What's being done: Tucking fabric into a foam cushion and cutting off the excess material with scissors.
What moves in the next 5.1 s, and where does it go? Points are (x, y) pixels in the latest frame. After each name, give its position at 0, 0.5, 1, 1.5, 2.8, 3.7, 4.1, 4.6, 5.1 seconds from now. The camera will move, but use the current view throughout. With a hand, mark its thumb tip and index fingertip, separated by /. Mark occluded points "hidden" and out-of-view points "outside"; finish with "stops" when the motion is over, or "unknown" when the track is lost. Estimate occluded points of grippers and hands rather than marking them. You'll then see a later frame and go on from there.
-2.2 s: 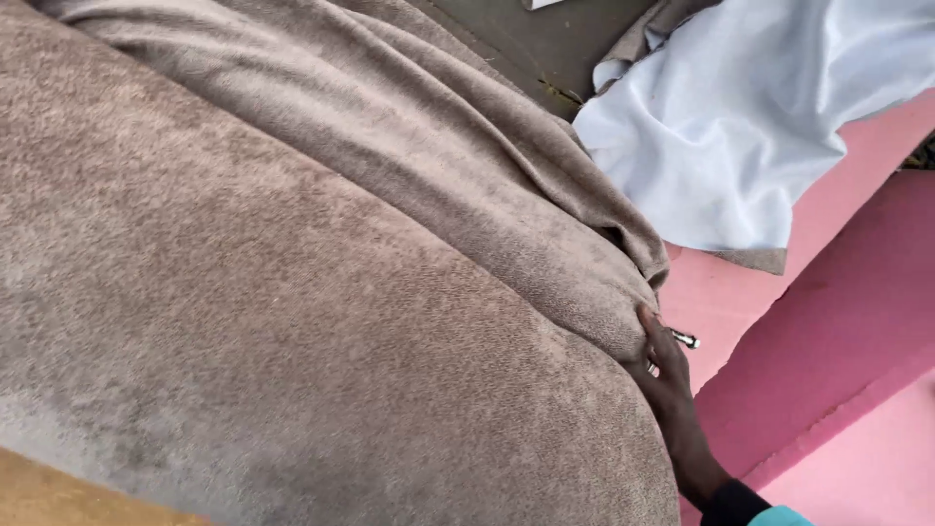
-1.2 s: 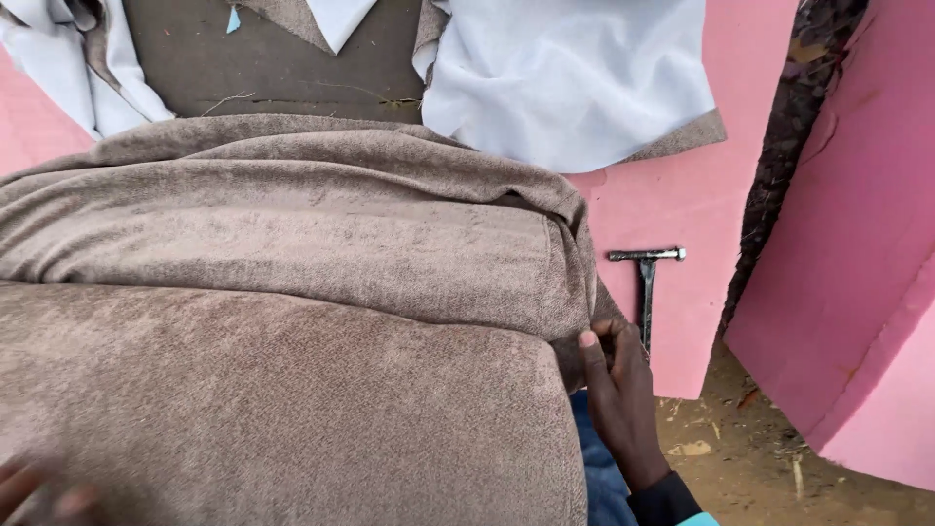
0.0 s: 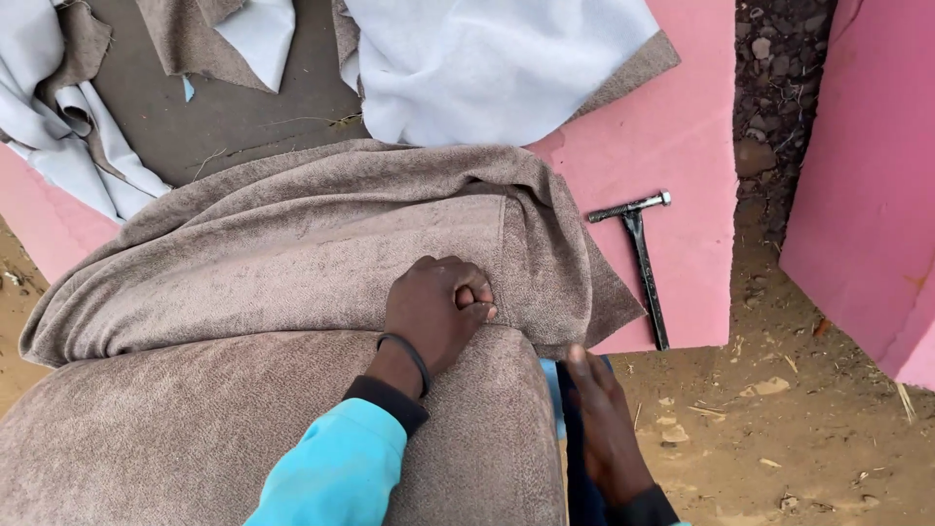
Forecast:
brown upholstery fabric cover: (336, 285) (355, 280) (457, 285) (485, 317) (485, 268) (482, 316) (487, 291) (461, 292) (474, 296)
left hand: (484, 307)/(485, 305) (504, 284)/(490, 242) (550, 219)/(542, 207) (537, 263)/(545, 251) (514, 206)/(517, 148) (485, 274)/(476, 257) (529, 230)/(529, 151) (518, 189)/(526, 166) (519, 192)/(529, 158)
right hand: (580, 343)/(564, 351) (589, 357)/(600, 364) (620, 274)/(618, 290) (585, 406)/(565, 424) (579, 294)/(611, 265) (599, 319)/(596, 294) (629, 232)/(638, 213) (568, 289)/(572, 296) (573, 375)/(565, 396)

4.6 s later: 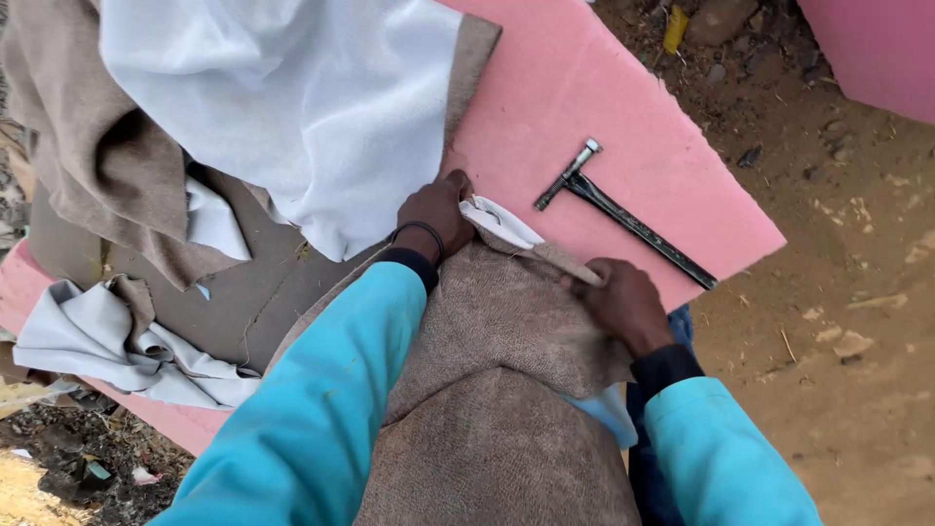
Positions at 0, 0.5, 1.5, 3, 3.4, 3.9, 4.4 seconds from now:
brown upholstery fabric cover: (467, 343) (478, 334) (447, 355) (381, 337) (346, 390) (363, 381) (383, 345)
left hand: (469, 218)/(465, 193) (473, 220)/(464, 185) (565, 316)/(552, 297) (494, 313)/(454, 246) (530, 277)/(510, 251) (514, 242)/(501, 234) (514, 288)/(487, 250)
right hand: (564, 285)/(580, 286) (631, 362)/(636, 388) (627, 396)/(619, 417) (565, 292)/(604, 283) (594, 301)/(605, 311) (582, 309)/(602, 329) (581, 305)/(606, 285)

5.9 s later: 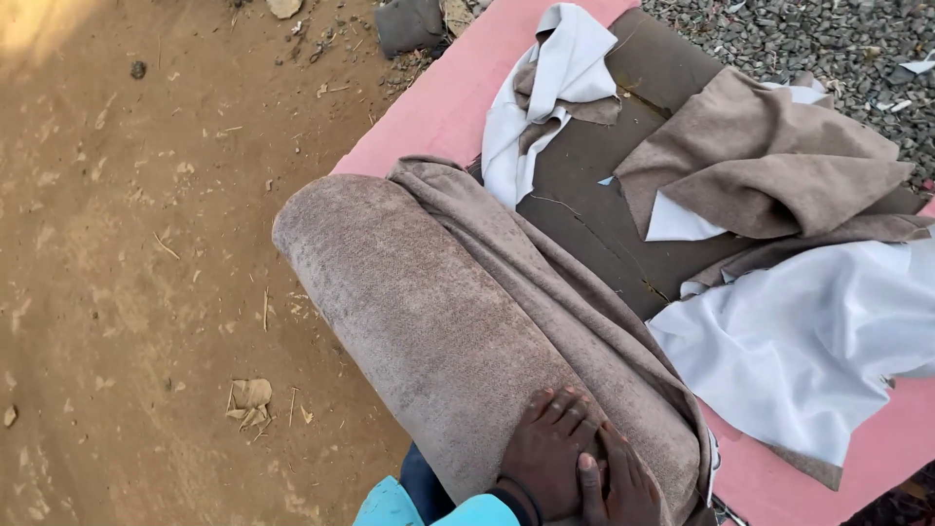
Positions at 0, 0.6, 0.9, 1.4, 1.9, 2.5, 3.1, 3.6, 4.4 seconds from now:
brown upholstery fabric cover: (511, 307) (511, 307) (511, 307) (505, 298) (496, 291) (494, 321) (488, 340) stops
left hand: (597, 456)/(596, 417) (479, 314)/(495, 308) (381, 162)/(383, 161) (423, 161)/(414, 190) (417, 139)/(426, 137) (425, 154)/(428, 168) (427, 184)/(426, 199) (410, 197)/(408, 214) (397, 203)/(394, 220)
right hand: (589, 458)/(602, 424) (509, 266)/(525, 270) (464, 212)/(489, 210) (461, 164)/(476, 168) (416, 125)/(440, 145) (452, 166)/(459, 152) (456, 185)/(463, 181) (458, 171)/(458, 169) (453, 181)/(451, 172)

